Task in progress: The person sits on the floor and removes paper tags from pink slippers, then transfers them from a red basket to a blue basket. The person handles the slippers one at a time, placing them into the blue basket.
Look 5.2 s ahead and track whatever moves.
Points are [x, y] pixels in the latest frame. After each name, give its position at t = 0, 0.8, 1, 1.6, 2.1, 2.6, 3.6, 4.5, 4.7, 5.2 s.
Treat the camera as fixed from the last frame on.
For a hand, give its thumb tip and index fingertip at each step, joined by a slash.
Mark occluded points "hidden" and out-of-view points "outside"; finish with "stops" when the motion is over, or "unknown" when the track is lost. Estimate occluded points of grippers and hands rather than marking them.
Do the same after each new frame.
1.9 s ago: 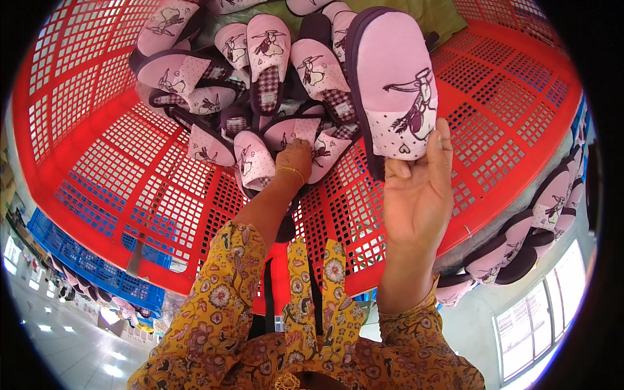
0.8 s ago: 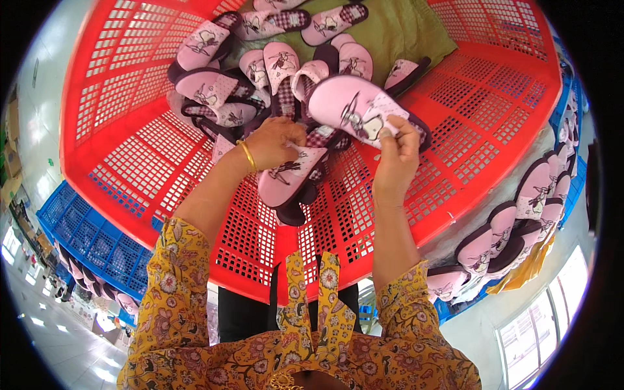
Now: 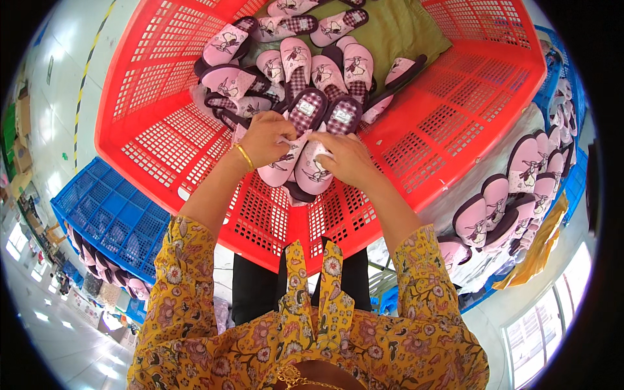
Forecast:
red plastic basket: [312, 112] [312, 112] [342, 66] [338, 48] [335, 41] [324, 38] [336, 41] [346, 47] [348, 48] [348, 53]
pink cartoon slipper: [325, 146] [312, 111] [323, 98] [327, 101] [318, 62] outside [338, 4] [555, 250] [552, 244] [519, 219]
pink cartoon slipper: [291, 139] [321, 143] [328, 129] [335, 123] [335, 117] stops
pink cartoon slipper: [283, 27] [283, 27] [283, 27] [283, 27] [283, 27] [283, 27] [331, 30] [522, 239] [530, 236] [490, 219]
left hand: [285, 146]/[290, 140] [168, 8]/outside outside outside outside [172, 5]/[147, 3] [168, 6]/[143, 5] [174, 18]/outside [176, 19]/outside [178, 6]/outside
right hand: [324, 158]/[318, 145] [315, 131]/[321, 124] [327, 120]/[332, 115] [334, 121]/[337, 118] [329, 78]/[333, 76] [318, 14]/[320, 9] [317, 26]/[324, 11] [526, 262]/[541, 251] [536, 252]/[545, 239] [527, 236]/[521, 238]

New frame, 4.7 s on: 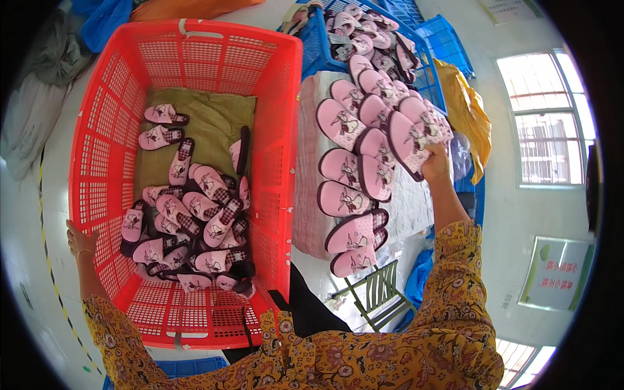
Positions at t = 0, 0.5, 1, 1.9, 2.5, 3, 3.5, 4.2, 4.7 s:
red plastic basket: [188, 180] [192, 186] [188, 171] [174, 183] [180, 169] [184, 188] [181, 192] [176, 199] [174, 204]
pink cartoon slipper: [423, 125] [406, 140] [390, 148] stops
pink cartoon slipper: [408, 144] [391, 166] [375, 173] stops
pink cartoon slipper: [166, 115] [166, 115] [166, 115] [162, 117] [158, 125] [168, 149] [167, 166] [153, 217] [154, 216]
left hand: [93, 234]/[67, 219] [89, 226]/[67, 220] [85, 217]/[71, 217] [80, 227]/[68, 226] [81, 226]/[70, 226] [82, 220]/[71, 224] [83, 217]/[72, 220] stops
right hand: [425, 145]/[424, 127] [426, 138]/[427, 145] [199, 153]/[199, 148] [166, 120]/[174, 117] [165, 136]/[169, 135] [175, 154]/[181, 154] [173, 166]/[181, 169] [149, 221]/[147, 215] [147, 219]/[146, 215]

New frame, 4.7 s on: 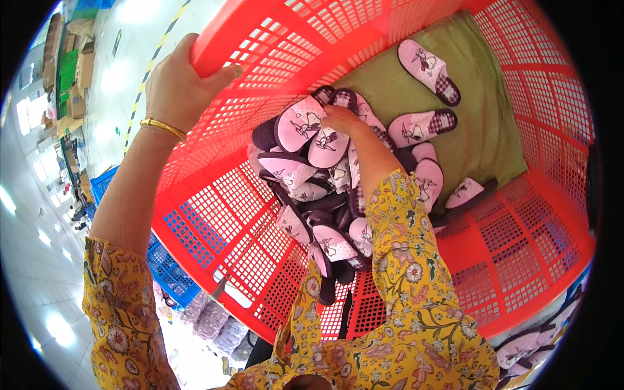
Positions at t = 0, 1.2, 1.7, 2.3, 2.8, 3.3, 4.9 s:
red plastic basket: [371, 161] [425, 202] [447, 241] [403, 257] [352, 251] [289, 243] [359, 200]
pink cartoon slipper: [331, 135] outside [524, 364] [503, 385] hidden hidden hidden
pink cartoon slipper: [303, 119] outside [525, 353] [489, 382] hidden hidden hidden
pink cartoon slipper: [290, 170] [290, 170] [290, 170] [290, 170] [290, 170] [290, 170] [355, 300]
left hand: [236, 68]/[204, 50] [228, 264]/[221, 246] [275, 315]/[269, 304] [264, 305]/[254, 295] [183, 219]/[173, 203] [179, 208]/[173, 201] [296, 178]/[292, 175]
right hand: [320, 125]/[322, 115] outside [521, 361]/[518, 362] outside/[484, 389] [347, 276]/[345, 271] [313, 178]/[315, 177] [364, 292]/[370, 290]

